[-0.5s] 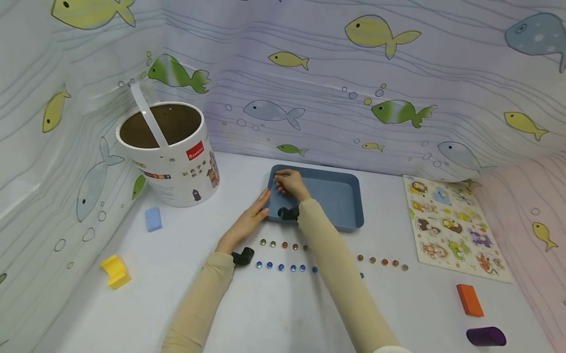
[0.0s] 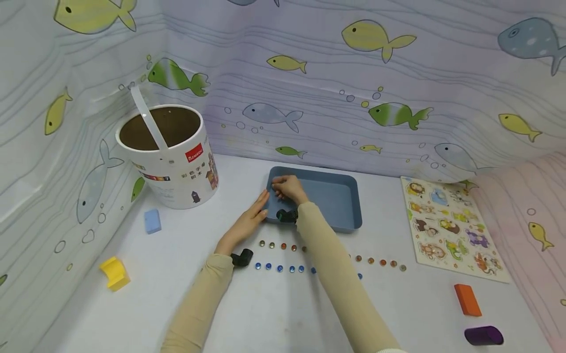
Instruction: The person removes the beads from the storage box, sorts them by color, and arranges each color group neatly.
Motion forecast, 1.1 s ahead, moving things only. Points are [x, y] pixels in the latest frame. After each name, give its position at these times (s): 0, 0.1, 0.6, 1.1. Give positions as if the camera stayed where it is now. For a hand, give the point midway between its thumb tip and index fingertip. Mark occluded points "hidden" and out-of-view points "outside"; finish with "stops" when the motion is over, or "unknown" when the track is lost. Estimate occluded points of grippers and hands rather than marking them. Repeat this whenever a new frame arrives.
small brownish glass bead: hidden [275, 185] [296, 170] [337, 190]
right hand: [267, 185] [269, 186] [290, 171] [334, 194]

